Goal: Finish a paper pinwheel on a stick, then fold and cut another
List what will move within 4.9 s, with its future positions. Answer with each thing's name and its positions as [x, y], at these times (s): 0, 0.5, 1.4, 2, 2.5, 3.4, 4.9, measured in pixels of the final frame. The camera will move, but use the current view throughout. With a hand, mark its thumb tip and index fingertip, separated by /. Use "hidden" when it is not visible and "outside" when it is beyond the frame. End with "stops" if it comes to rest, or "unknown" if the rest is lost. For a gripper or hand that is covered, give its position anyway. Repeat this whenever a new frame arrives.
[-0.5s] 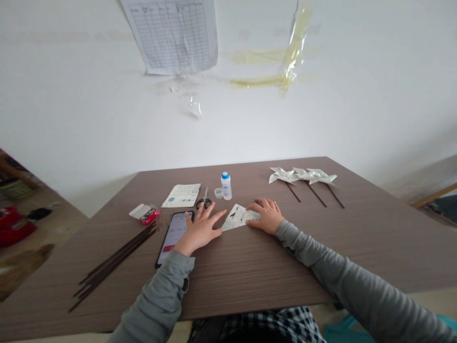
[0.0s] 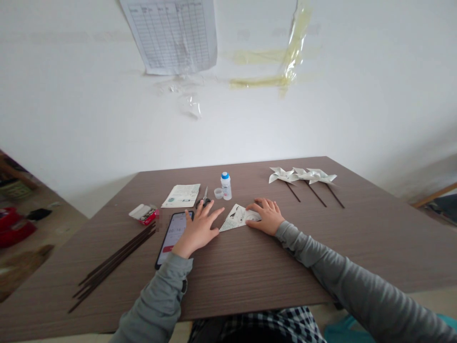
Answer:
left hand: [214, 229]/[225, 209] [233, 222]/[237, 213] [224, 225]/[227, 213] [213, 227]/[220, 215] [216, 223]/[223, 213] [226, 225]/[229, 214] [229, 227]/[231, 217]
right hand: [246, 223]/[244, 210] [244, 222]/[244, 208] [254, 221]/[250, 209] [268, 220]/[257, 208] [256, 214]/[251, 209] [252, 218]/[247, 209] [257, 217]/[252, 215]

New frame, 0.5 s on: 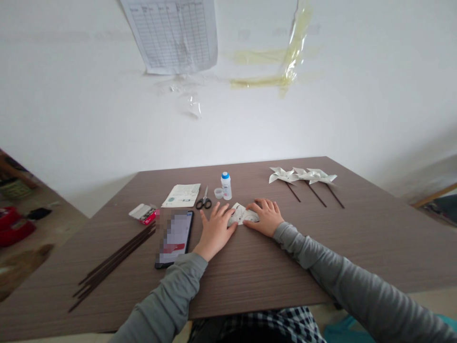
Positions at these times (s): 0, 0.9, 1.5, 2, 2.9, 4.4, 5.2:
left hand: [234, 222]/[238, 213] [225, 225]/[228, 213] [214, 227]/[220, 215] [216, 223]/[223, 213] [227, 225]/[229, 214] [229, 227]/[232, 217] [225, 219]/[230, 215]
right hand: [244, 222]/[244, 209] [254, 221]/[250, 209] [268, 220]/[257, 209] [256, 214]/[252, 209] [252, 218]/[247, 210] [257, 217]/[253, 215] [258, 214]/[256, 215]

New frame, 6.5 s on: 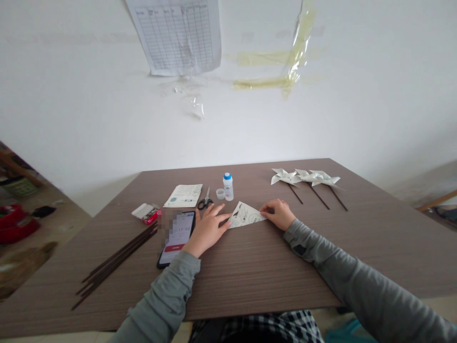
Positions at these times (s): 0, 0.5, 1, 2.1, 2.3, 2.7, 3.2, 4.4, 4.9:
printed paper square: [244, 215] [244, 216] [245, 225] [243, 216] [243, 218] [244, 219] [246, 230] [244, 221] [244, 220]
left hand: [229, 222]/[233, 216] [226, 221]/[232, 217] [226, 217]/[230, 218] [226, 216]/[230, 217] [226, 215]/[231, 216] [230, 219]/[233, 217] [233, 233]/[233, 216] [235, 225]/[239, 213] [237, 224]/[239, 212]
right hand: [261, 214]/[258, 214] [261, 213]/[258, 214] [257, 215]/[260, 216] [256, 212]/[261, 214] [255, 214]/[262, 217] [254, 220]/[265, 222] [254, 226]/[259, 222] [263, 215]/[251, 211] [253, 223]/[243, 211]

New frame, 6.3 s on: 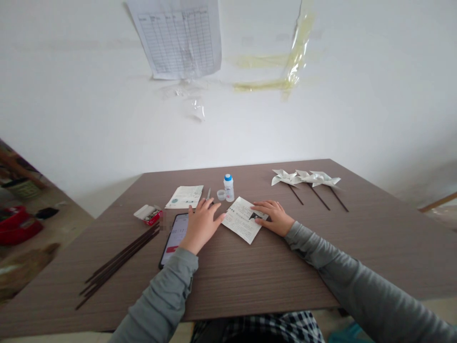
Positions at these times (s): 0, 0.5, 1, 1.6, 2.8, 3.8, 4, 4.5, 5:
black-handled scissors: [208, 196] [208, 202] [209, 203] [227, 208] [233, 214] [252, 216] [254, 217] [258, 215] [264, 210]
left hand: [221, 213]/[222, 207] [202, 210]/[207, 211] [203, 209]/[209, 213] [222, 217]/[228, 221] [231, 227]/[233, 225] [231, 229]/[230, 221] [232, 229]/[231, 222] [229, 227]/[226, 219] [223, 224]/[224, 222]
right hand: [254, 221]/[247, 210] [254, 217]/[249, 209] [255, 218]/[250, 210] [255, 216]/[250, 208] [248, 225]/[240, 219] [260, 218]/[253, 213] [266, 217]/[254, 213] [268, 215]/[259, 214] [274, 211]/[264, 207]

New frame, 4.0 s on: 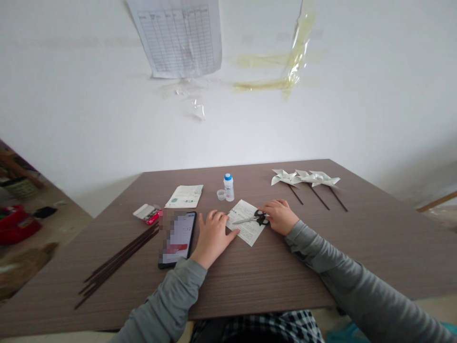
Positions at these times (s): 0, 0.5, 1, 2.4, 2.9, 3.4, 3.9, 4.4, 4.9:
printed paper square: [246, 223] [245, 222] [245, 221] [246, 218] [248, 210] [249, 204] [249, 201] [245, 200] [242, 191]
black-handled scissors: [255, 218] [259, 216] [265, 211] [267, 206] [269, 204] [272, 201] [272, 200] [274, 196] [267, 212]
left hand: [232, 230]/[231, 222] [229, 228]/[227, 220] [223, 224]/[224, 222] [220, 220]/[224, 224] [222, 220]/[223, 219] [234, 220]/[236, 221] [235, 219]/[239, 220] [235, 217]/[238, 219] [237, 211]/[238, 212]
right hand: [267, 218]/[254, 214] [269, 216]/[259, 215] [274, 211]/[264, 208] [268, 212]/[259, 205] [271, 210]/[262, 203] [270, 207]/[265, 200] [267, 207]/[266, 199] [269, 203]/[271, 198] [257, 214]/[260, 215]

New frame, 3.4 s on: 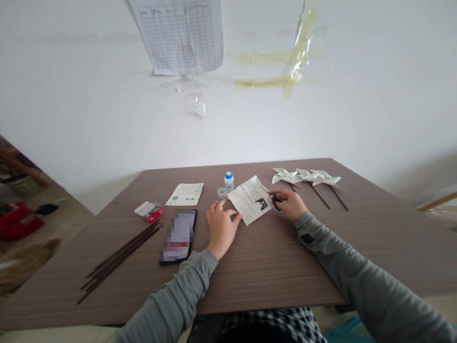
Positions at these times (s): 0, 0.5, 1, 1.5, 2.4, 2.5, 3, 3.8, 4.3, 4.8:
printed paper square: [251, 200] [251, 197] [247, 196] [244, 187] [234, 181] stops
black-handled scissors: [273, 197] [273, 196] [276, 192] [269, 208] [258, 217] [257, 216] [253, 219] stops
left hand: [235, 215]/[238, 217] [237, 215]/[241, 216] [236, 213]/[240, 215] [239, 206]/[240, 207] [242, 197]/[236, 200] [243, 197]/[235, 200] [245, 197]/[234, 201] [246, 198]/[237, 201] stops
right hand: [272, 203]/[267, 196] [269, 203]/[268, 196] [270, 199]/[272, 194] [259, 209]/[262, 211] [251, 223]/[253, 222] [251, 224]/[253, 223] [245, 229]/[249, 225] stops

